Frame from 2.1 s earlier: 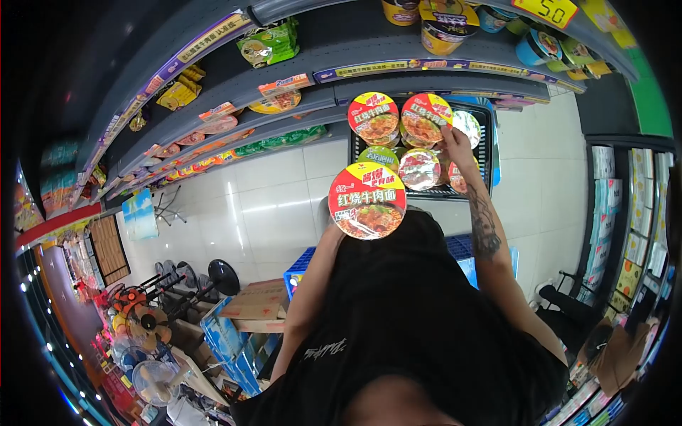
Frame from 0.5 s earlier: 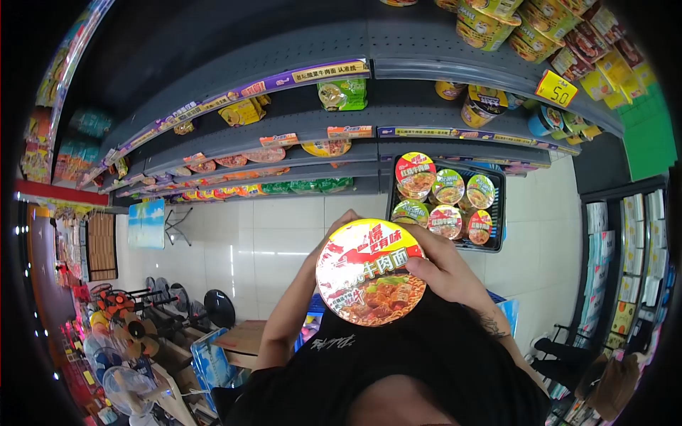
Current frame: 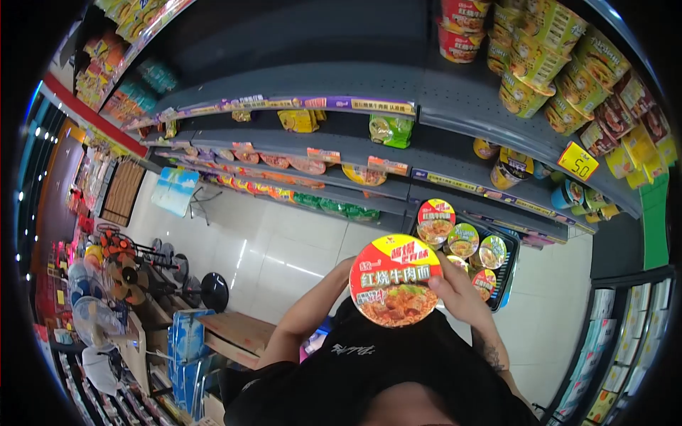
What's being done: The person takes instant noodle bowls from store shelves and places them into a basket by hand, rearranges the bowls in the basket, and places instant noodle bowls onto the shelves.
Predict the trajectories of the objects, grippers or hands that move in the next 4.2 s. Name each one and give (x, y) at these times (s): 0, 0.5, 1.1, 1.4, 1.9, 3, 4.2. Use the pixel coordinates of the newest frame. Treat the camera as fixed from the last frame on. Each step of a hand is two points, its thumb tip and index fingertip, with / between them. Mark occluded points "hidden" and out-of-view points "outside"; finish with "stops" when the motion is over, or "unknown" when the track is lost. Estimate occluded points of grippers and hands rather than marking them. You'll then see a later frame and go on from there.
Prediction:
red braised beef noodle bowl: (395, 280) (383, 255) (455, 72) (461, 63) (466, 65) hidden (467, 73)
red braised beef noodle bowl: hidden hidden hidden hidden (373, 241) (456, 50) (475, 38)
red braised beef noodle bowl: hidden hidden hidden hidden hidden (377, 230) (378, 172)
right hand: (427, 277)/(426, 248) (376, 311)/(369, 279) (448, 110)/(444, 69) (464, 79)/(460, 47) (465, 77)/(460, 48) (461, 74)/(462, 30) (402, 215)/(433, 164)

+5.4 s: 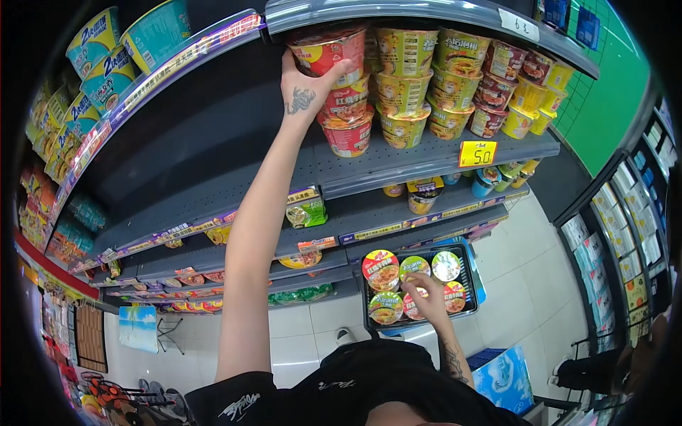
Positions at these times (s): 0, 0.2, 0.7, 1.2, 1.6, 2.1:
red braised beef noodle bowl: (380, 268) (380, 268) (380, 268) (380, 268) (380, 273) (381, 315)
left hand: (348, 66)/(307, 46) (350, 59)/(311, 46) (356, 62)/(314, 48) (355, 291)/(342, 279) (349, 317)/(347, 311) (358, 307)/(372, 307)
right hand: (406, 288)/(410, 274) (422, 289)/(423, 280) (439, 288)/(436, 285) (408, 285)/(407, 287) (392, 281)/(393, 286) (417, 311)/(416, 318)

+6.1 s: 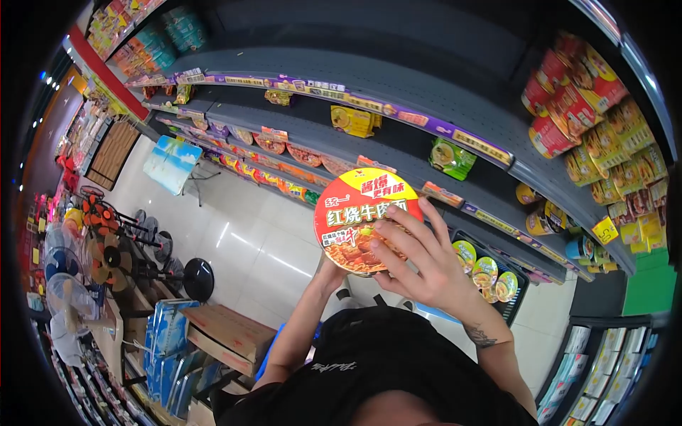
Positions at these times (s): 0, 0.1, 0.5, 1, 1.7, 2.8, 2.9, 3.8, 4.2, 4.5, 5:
red braised beef noodle bowl: hidden hidden hidden hidden hidden (370, 157) (367, 157) (419, 61) (480, 40) (511, 2) (516, 14)
red braised beef noodle bowl: hidden hidden hidden (355, 188) (367, 169) (495, 33) (495, 33) (500, 37) stops
red braised beef noodle bowl: (368, 220) (344, 206) (329, 148) (485, 62) (487, 57) (486, 68) stops
right hand: (382, 275)/(376, 243) (355, 258)/(343, 225) (334, 183)/(316, 146) (482, 74)/(486, 46) (470, 58)/(481, 37) (497, 37)/(498, 12) (497, 37)/(499, 14) (410, 107)/(457, 66) (460, 84)/(518, 65) (503, 124)/(519, 124) (503, 144)/(519, 135)

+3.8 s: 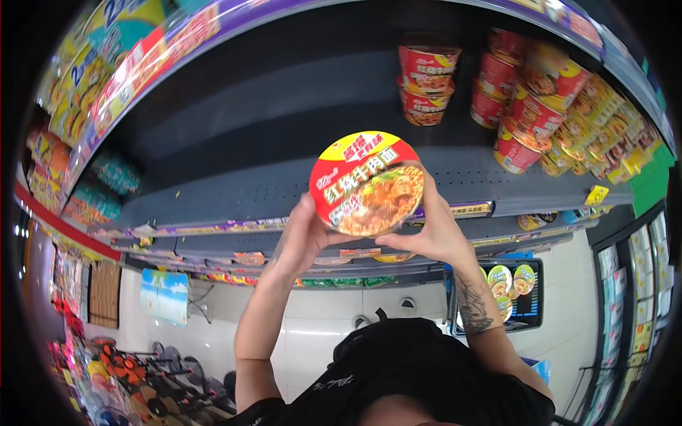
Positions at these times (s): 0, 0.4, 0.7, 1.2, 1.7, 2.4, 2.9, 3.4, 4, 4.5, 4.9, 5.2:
red braised beef noodle bowl: (367, 184) (429, 124) (442, 34) (443, 36) (440, 24) stops
green pickled pepper noodle bowl: (473, 314) (473, 314) (473, 314) (473, 314) (473, 314) (473, 314) (467, 312) (499, 334) (475, 354) (487, 327) hidden hidden
green pickled pepper noodle bowl: (500, 280) (500, 280) (500, 280) (500, 280) (500, 280) (500, 280) (500, 280) (500, 280) (500, 284) (534, 315) (492, 336) hidden
left hand: (312, 187)/(344, 184) (436, 177)/(399, 111) (446, 40)/(416, 12) (445, 25)/(422, 12) (425, 43)/(387, 27) (384, 405)/(381, 400) (432, 371)/(431, 363) (482, 332)/(482, 328) (462, 362)/(465, 353) (483, 332)/(477, 323) (484, 337)/(495, 326) unknown
right hand: (378, 243)/(407, 157) (422, 195)/(476, 124) (474, 187)/(489, 172) (479, 201)/(490, 178) (514, 231)/(517, 218) (492, 336)/(491, 332) (479, 314)/(478, 310) (518, 324)/(512, 321) (504, 290)/(501, 289) (545, 321)/(538, 321) (537, 310)/(526, 316) (523, 282)/(519, 287)

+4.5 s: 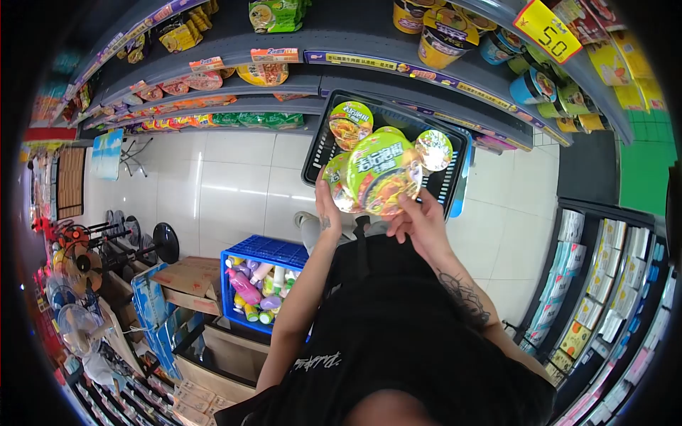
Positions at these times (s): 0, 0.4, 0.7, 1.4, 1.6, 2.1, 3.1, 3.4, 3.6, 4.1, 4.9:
green pickled pepper noodle bowl: (341, 181) hidden hidden hidden hidden hidden hidden hidden hidden hidden (174, 70)
green pickled pepper noodle bowl: (384, 174) (342, 196) hidden hidden hidden hidden (202, 163) (184, 120) (174, 100) (159, 72) hidden
green pickled pepper noodle bowl: (433, 150) (433, 150) (433, 150) (358, 179) (302, 195) (150, 228) hidden outside outside outside outside
left hand: (320, 180)/(327, 170) (331, 193)/(351, 184) unknown
right hand: (403, 195)/(397, 191) (410, 179)/(399, 186) (435, 157)/(429, 162) (389, 179)/(388, 174) (327, 190)/(334, 180) (205, 302)/(145, 250) unknown

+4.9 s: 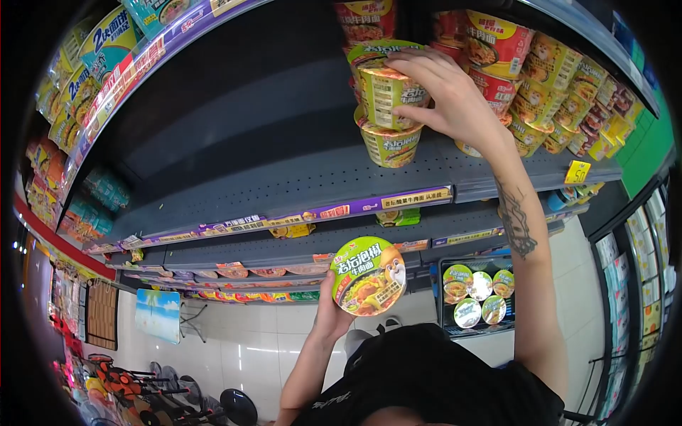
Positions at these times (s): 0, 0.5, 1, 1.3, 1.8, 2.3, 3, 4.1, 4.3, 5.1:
green pickled pepper noodle bowl: (368, 277) (366, 265) (374, 162) (414, 82) (387, 34) (388, 48) hidden hidden hidden hidden
green pickled pepper noodle bowl: (457, 281) (457, 281) (457, 281) (457, 281) (457, 281) (457, 281) (457, 281) (473, 288) (488, 309) (455, 351)
left hand: (329, 269)/(359, 263) (323, 255)/(357, 250) (300, 134)/(358, 141) (323, 69)/(353, 68) (379, 55)/(341, 29) (377, 62)/(331, 39) (372, 356)/(374, 355) (452, 335)/(454, 335) (465, 319)/(460, 315) (438, 354)/(442, 346)
right hand: (404, 108)/(395, 62) (396, 108)/(386, 67) (430, 223)/(459, 107) (423, 140)/(460, 61) (408, 52)/(417, 16) (414, 53)/(423, 20) (489, 335)/(484, 337) (486, 293)/(485, 298) (502, 308)/(504, 312) (504, 307)/(506, 304)

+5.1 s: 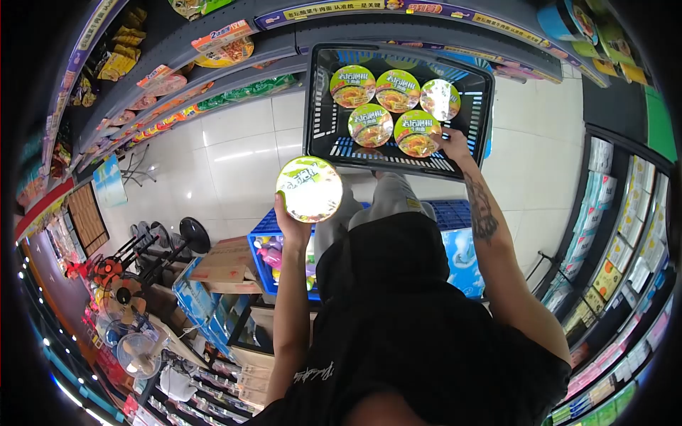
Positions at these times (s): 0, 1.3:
green pickled pepper noodle bowl: (418, 133) (311, 225)
left hand: (274, 193)/(294, 177) (293, 216)/(305, 205)
right hand: (431, 136)/(437, 133) (384, 127)/(388, 129)

